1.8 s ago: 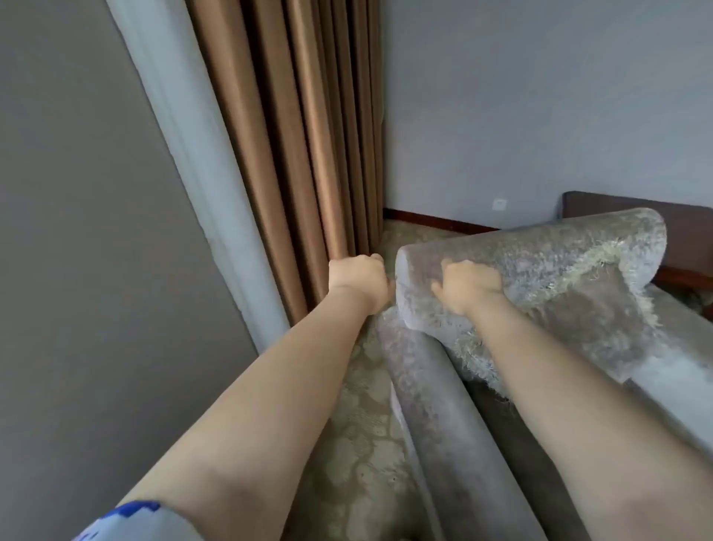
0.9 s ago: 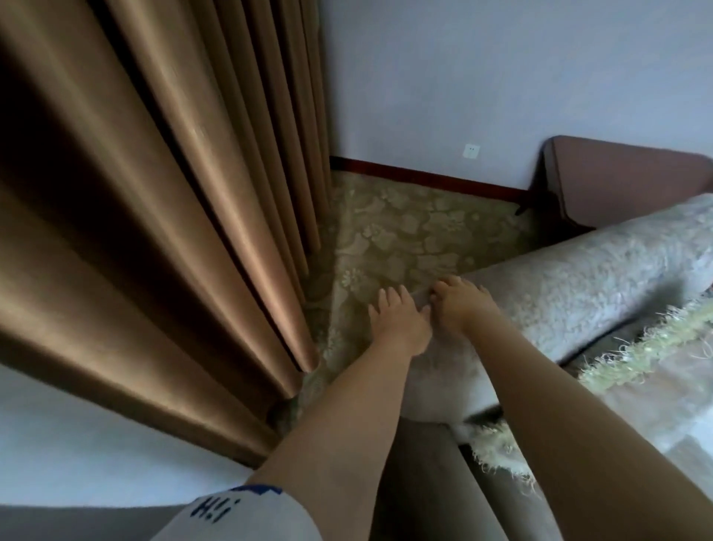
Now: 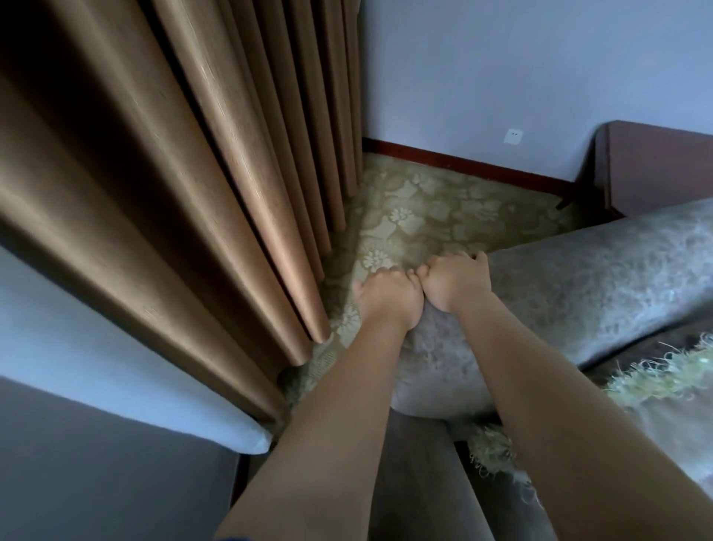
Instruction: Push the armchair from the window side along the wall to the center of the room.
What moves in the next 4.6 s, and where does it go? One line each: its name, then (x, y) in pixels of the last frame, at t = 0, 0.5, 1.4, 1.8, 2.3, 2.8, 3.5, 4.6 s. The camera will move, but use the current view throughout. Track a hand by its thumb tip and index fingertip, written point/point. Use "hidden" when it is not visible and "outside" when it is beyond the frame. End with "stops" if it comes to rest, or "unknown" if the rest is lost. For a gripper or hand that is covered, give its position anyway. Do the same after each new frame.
grey velvet armchair: (557, 374) (547, 380) (537, 364) (529, 375) (520, 377) (507, 363) (497, 395) (493, 401)
left hand: (405, 266)/(397, 282) (392, 257)/(388, 274) (379, 275)/(378, 291) (362, 286)/(360, 305) (346, 273)/(347, 288) (347, 274)/(349, 291) (307, 359)/(312, 369) (287, 395)/(296, 402)
right hand: (418, 260)/(431, 273) (410, 254)/(418, 271) (390, 268)/(401, 279) (378, 279)/(391, 288) (358, 268)/(368, 279) (356, 269)/(372, 287) (320, 345)/(335, 345) (305, 375)/(319, 367)

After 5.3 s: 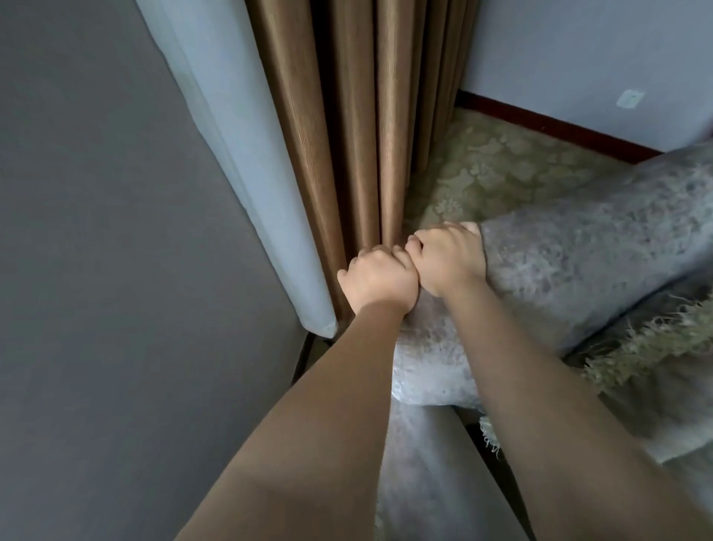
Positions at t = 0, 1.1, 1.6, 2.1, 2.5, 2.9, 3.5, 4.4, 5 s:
grey velvet armchair: (557, 351) (578, 407) (566, 441) (551, 418) (579, 465) (624, 540) outside outside outside
left hand: (391, 246)/(388, 264) (379, 295)/(377, 312) (345, 333)/(354, 350) (354, 317)/(356, 339) (354, 341)/(359, 362) (340, 419)/(345, 428) (317, 468)/(323, 477) (318, 524)/(326, 536) outside
right hand: (414, 235)/(421, 251) (399, 278)/(404, 281) (362, 314)/(382, 321) (366, 302)/(377, 317) (369, 322)/(378, 322) (359, 394)/(370, 385) (349, 427)/(363, 436) (338, 478)/(355, 460) outside

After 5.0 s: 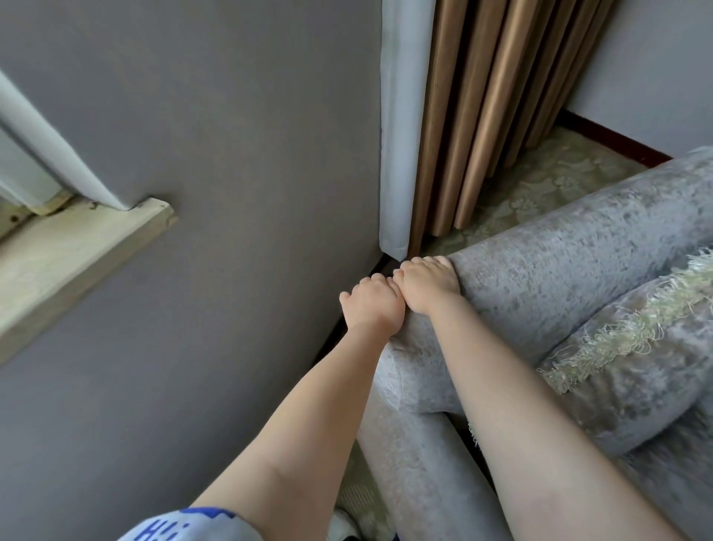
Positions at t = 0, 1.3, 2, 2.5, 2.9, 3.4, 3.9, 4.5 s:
grey velvet armchair: (546, 363) (554, 402) (535, 425) (526, 429) (555, 483) outside outside outside
left hand: (384, 276)/(384, 293) (372, 317)/(373, 334) (349, 351)/(352, 379) (348, 350)/(351, 379) (350, 401)/(353, 422) (331, 487)/(334, 507) (323, 462)/(328, 499) (340, 528)/(339, 527)
right hand: (398, 264)/(404, 273) (383, 303)/(390, 307) (369, 332)/(379, 350) (365, 334)/(375, 345) (366, 377)/(376, 375) (347, 455)/(361, 452) (339, 435)/(356, 438) (355, 491)/(365, 470)

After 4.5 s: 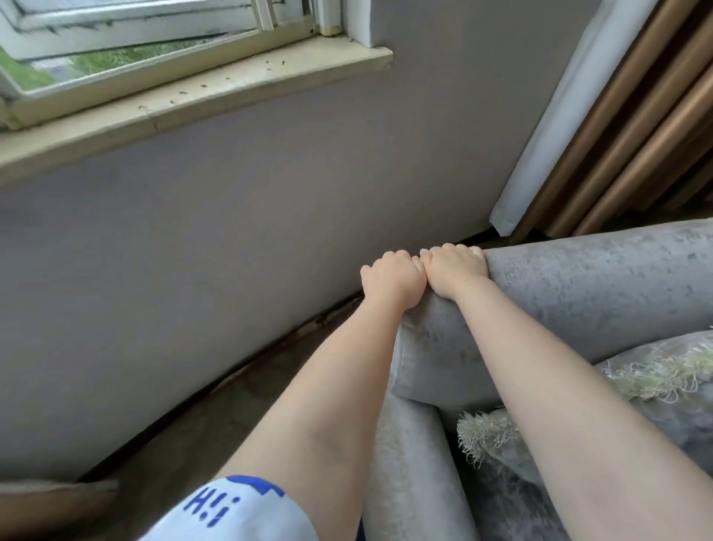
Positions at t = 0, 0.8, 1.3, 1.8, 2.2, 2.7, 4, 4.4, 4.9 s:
grey velvet armchair: (551, 385) (505, 396) (528, 427) (536, 494) (505, 490) (521, 495) outside outside outside
left hand: (410, 255)/(402, 271) (364, 293)/(359, 317) (370, 302)/(368, 319) (357, 358)/(354, 373) (330, 370)/(328, 390) (331, 375)/(332, 396) (278, 460)/(282, 476) (286, 509)/(286, 500) outside
right hand: (425, 250)/(430, 260) (383, 285)/(391, 304) (390, 290)/(397, 300) (378, 340)/(388, 349) (351, 354)/(365, 361) (355, 357)/(363, 367) (301, 434)/(318, 440) (315, 467)/(331, 456) (325, 516)/(345, 493)

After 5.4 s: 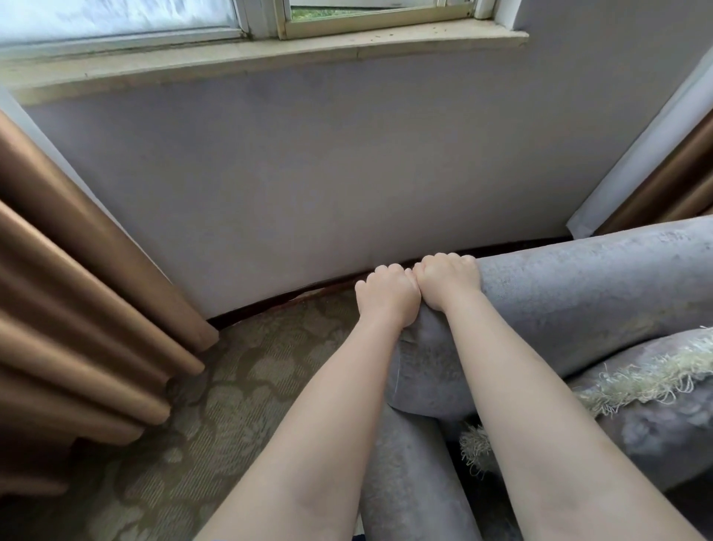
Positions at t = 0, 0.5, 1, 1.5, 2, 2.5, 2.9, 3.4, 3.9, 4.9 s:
grey velvet armchair: (551, 379) (514, 382) (526, 375) (530, 389) (532, 386) (523, 388) (516, 383) (516, 413) (518, 421) (523, 418)
left hand: (403, 269)/(395, 281) (371, 270)/(370, 287) (383, 271)/(382, 289) (383, 297)/(377, 311) (378, 294)/(374, 311) (377, 289)/(375, 306) (377, 292)/(373, 308) (365, 356)/(361, 371) (355, 352)/(350, 370) (352, 398)/(347, 405)
right hand: (418, 264)/(427, 271) (392, 262)/(397, 276) (403, 264)/(407, 273) (399, 288)/(407, 293) (396, 285)/(404, 298) (394, 280)/(403, 300) (395, 283)/(400, 294) (383, 340)/(390, 343) (377, 339)/(385, 358) (375, 378)/(382, 375)

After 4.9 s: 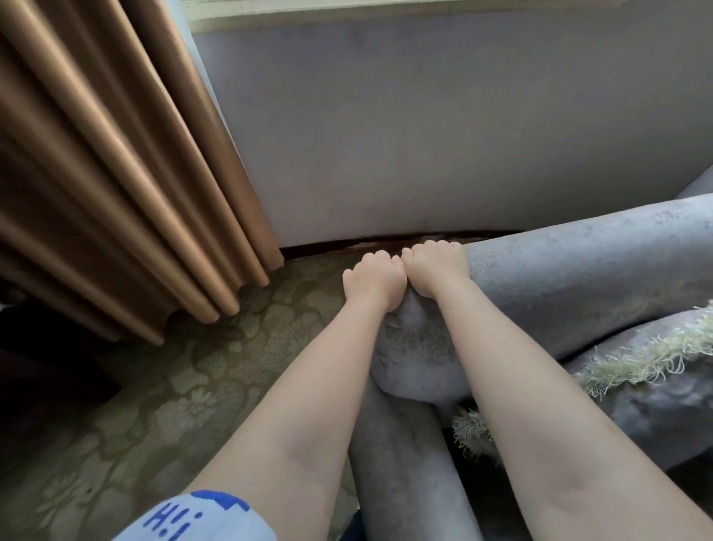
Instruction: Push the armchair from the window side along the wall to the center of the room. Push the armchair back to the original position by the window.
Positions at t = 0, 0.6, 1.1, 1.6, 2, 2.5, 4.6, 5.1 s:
grey velvet armchair: (540, 363) (528, 393) (538, 402) (595, 421) stops
left hand: (389, 256)/(384, 269) (368, 282)/(362, 295) (363, 265)/(357, 276) (361, 159)/(363, 110) (423, 127)/(443, 84) (524, 93)/(550, 60) outside (707, 181)/(664, 183)
right hand: (409, 250)/(415, 259) (389, 273)/(395, 288) (379, 263)/(392, 272) (375, 169)/(411, 152) (449, 140)/(490, 124) (527, 109)/(575, 86) unknown

